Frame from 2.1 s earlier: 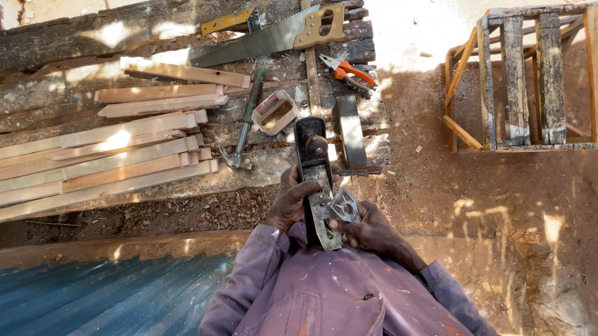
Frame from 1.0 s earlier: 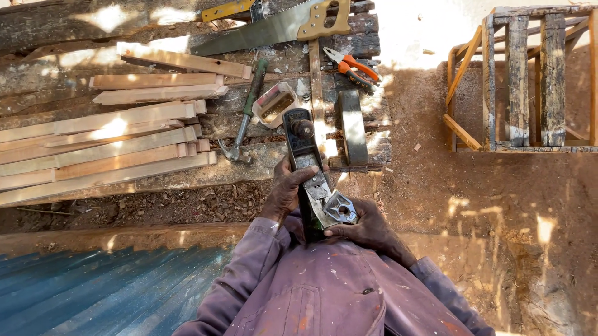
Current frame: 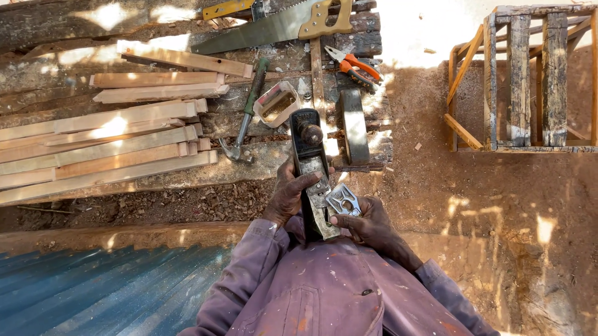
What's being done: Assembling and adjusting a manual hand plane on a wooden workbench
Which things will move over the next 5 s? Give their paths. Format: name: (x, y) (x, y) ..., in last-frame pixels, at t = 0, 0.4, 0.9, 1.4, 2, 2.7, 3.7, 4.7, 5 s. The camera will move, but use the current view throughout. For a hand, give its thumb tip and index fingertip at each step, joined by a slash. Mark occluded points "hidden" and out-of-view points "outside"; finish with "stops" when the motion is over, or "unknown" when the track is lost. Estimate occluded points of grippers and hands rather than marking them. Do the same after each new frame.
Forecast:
black metal hand plane: (313, 173) (313, 173) (314, 173) (300, 169) (295, 168) (287, 166) (268, 169) (270, 169) (279, 170)
silver lever cap: (343, 201) (350, 196) (327, 174) (308, 181) (299, 179) (291, 176) (273, 175) (274, 177) (283, 179)
small metal screw: (307, 96) (307, 96) (307, 96) (307, 96) (307, 96) (307, 96) (307, 93) (274, 163) (278, 174)
left hand: (327, 175)/(321, 153) (326, 178)/(321, 154) (310, 153)/(315, 143) (312, 171)/(311, 153) (306, 166)/(304, 148) (299, 166)/(296, 147) (269, 169)/(271, 155) (275, 168)/(275, 152) (284, 166)/(283, 147)
right hand: (330, 220)/(344, 225) (341, 207)/(351, 223) (333, 195)/(330, 173) (307, 211)/(309, 184) (305, 201)/(301, 202) (306, 200)/(300, 202) (310, 102)/(310, 97) (279, 169)/(276, 159) (282, 178)/(280, 171)

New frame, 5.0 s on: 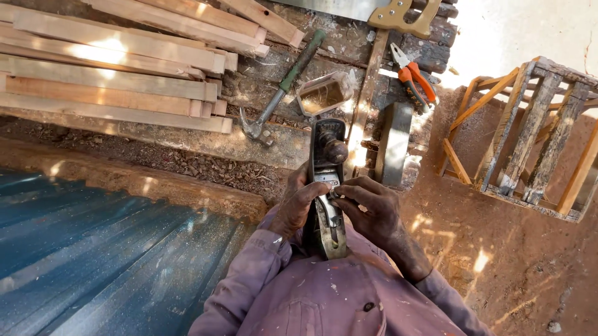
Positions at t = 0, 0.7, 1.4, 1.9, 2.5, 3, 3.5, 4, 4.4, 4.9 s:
black metal hand plane: (327, 185) (331, 186) (330, 186) (333, 186) (336, 186) (337, 186) (336, 185) (339, 185) (340, 186) (344, 186)
silver lever cap: (329, 196) (333, 196) (331, 195) (334, 193) (337, 196) (336, 190) (333, 191) (338, 192) (340, 195) (343, 194)
left hand: (337, 184)/(336, 158) (336, 183)/(338, 167) (338, 172)/(339, 157) (336, 169)/(340, 152) (327, 170)/(330, 149) (336, 174)/(336, 153) (323, 171)/(326, 152) (329, 166)/(333, 150) (330, 171)/(329, 153) (327, 171)/(333, 152)
right hand: (332, 197)/(332, 189) (335, 201)/(334, 201) (334, 196)/(335, 194) (335, 192)/(346, 191) (342, 182)/(360, 210) (344, 198)/(351, 200) (339, 198)/(349, 196) (341, 199)/(352, 198) (341, 190)/(353, 201) (345, 198)/(359, 199)

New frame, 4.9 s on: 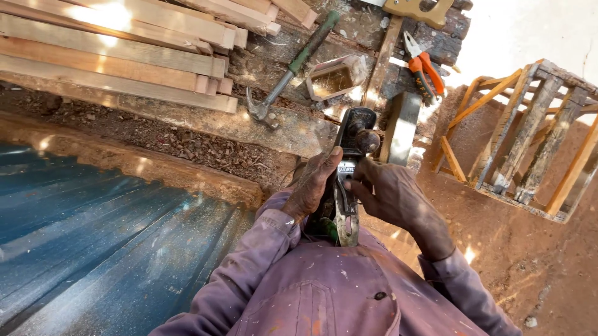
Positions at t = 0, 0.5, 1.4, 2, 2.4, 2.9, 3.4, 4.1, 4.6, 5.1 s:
black metal hand plane: (348, 173) (346, 172) (344, 174) (345, 173) (346, 172) (341, 173) (341, 169) (330, 169) (340, 172) (347, 171)
small metal screw: (347, 184) hidden hidden hidden (346, 179) (343, 182) (342, 179) (336, 175) (343, 176) (350, 179)
left hand: (331, 156)/(337, 138) (329, 162)/(333, 146) (327, 162)/(332, 146) (328, 164)/(333, 146) (332, 167)/(334, 147) (330, 162)/(330, 148) (353, 169)/(346, 152) (345, 161)/(335, 147) (355, 169)/(346, 154) (358, 172)/(352, 155)
right hand: (349, 183)/(363, 185) (350, 181)/(357, 185) (348, 179)/(359, 185) (346, 181)/(358, 182) (346, 186)/(367, 203) (339, 191)/(355, 204) (347, 204)/(361, 209) (346, 231)/(350, 221) (351, 236)/(356, 219) (348, 205)/(353, 194)

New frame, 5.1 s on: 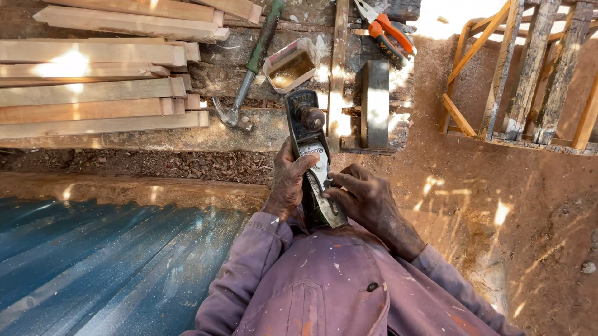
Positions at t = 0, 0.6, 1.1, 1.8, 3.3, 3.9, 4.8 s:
black metal hand plane: (314, 158) (318, 162) (332, 161) (335, 161) (286, 146) (313, 162) (343, 157)
silver lever cap: (318, 167) (321, 170) (330, 167) (334, 167) (289, 154) (314, 171) (332, 171)
small metal screw: (319, 165) (321, 169) hidden hidden (287, 151) (314, 168) (328, 172)
orange-handled pliers: (381, 27) (381, 27) (381, 27) (381, 27) (416, 45) (370, 186) (356, 199)
left hand: (324, 156)/(316, 140) (325, 156)/(321, 142) (326, 156)/(321, 142) (324, 152)/(321, 135) (272, 128)/(284, 115) (297, 140)/(313, 129) (348, 125)/(358, 132)
right hand: (326, 190)/(329, 179) (331, 182)/(333, 173) (331, 170)/(342, 171) (341, 167)/(350, 176) (418, 59)/(409, 62) (369, 216)/(362, 213) (359, 208)/(357, 226)

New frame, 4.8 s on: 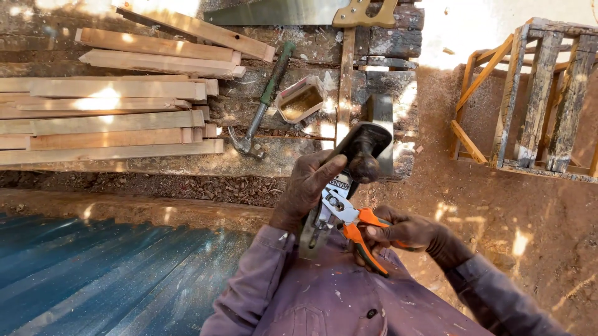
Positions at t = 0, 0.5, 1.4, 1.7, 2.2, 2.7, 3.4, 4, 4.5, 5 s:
black metal hand plane: (344, 185) (341, 192) (317, 184) (287, 168) (287, 169) (309, 177) (340, 194) (364, 198) (361, 196) (359, 191)
silver lever cap: (334, 198) (329, 202) (317, 191) (291, 175) (288, 166) (312, 174) (344, 193) (367, 208) (362, 206) (364, 202)
small metal screw: (332, 198) (328, 205) (316, 194) (289, 173) (285, 162) (308, 167) (343, 185) (368, 207) (363, 204) (365, 199)
orange-handled pliers: (359, 224) (356, 225) (343, 217) (391, 108) (374, 62) (373, 68) stops
left hand: (348, 156)/(358, 162) (347, 165)/(352, 176) (299, 161)/(313, 162) (266, 144)/(292, 149) (251, 141)/(282, 145) (285, 139)/(285, 176) (341, 174)/(333, 165) (372, 191)/(362, 179) (374, 187)/(360, 169) (370, 183)/(364, 183)
right hand: (361, 234)/(360, 252) (359, 232)/(368, 249) (354, 218)/(362, 230) (386, 124)/(376, 135) (370, 75)/(383, 57) (345, 223)/(344, 204) (378, 255)/(371, 231) (379, 231)/(378, 243) (365, 252)/(360, 239) (372, 246)/(377, 241)

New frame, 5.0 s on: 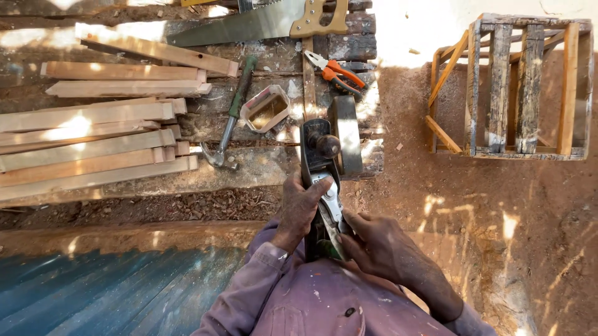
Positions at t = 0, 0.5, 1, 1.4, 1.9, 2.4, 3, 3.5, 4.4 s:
black metal hand plane: (323, 187) (327, 178) (303, 166) (291, 163) (290, 163) (296, 170) (303, 172) (292, 169) (263, 182)
silver lever cap: (329, 196) (330, 185) (305, 173) (292, 170) (288, 175) (290, 181) (296, 185) (290, 181) (262, 183)
small metal screw: (330, 193) (331, 184) (304, 170) (291, 169) (287, 174) (290, 183) (297, 192) (291, 184) (260, 180)
orange-handled pliers: (332, 71) (332, 71) (331, 66) (367, 57) (327, 199) (316, 202) (321, 206) (313, 201) (289, 54)
left hand: (332, 177)/(328, 178) (332, 172)/(327, 164) (305, 156)/(304, 148) (291, 151)/(297, 144) (295, 145)/(299, 136) (304, 153)/(310, 143) (308, 163)/(301, 169) (288, 159)/(283, 169) (250, 165)/(264, 161)
right hand: (340, 238)/(346, 233) (340, 223)/(355, 221) (332, 89)/(345, 69) (372, 90)/(361, 100) (349, 228)/(347, 225) (349, 224)/(326, 225) (339, 212)/(338, 233) (326, 213)/(321, 236) (292, 71)/(300, 57)

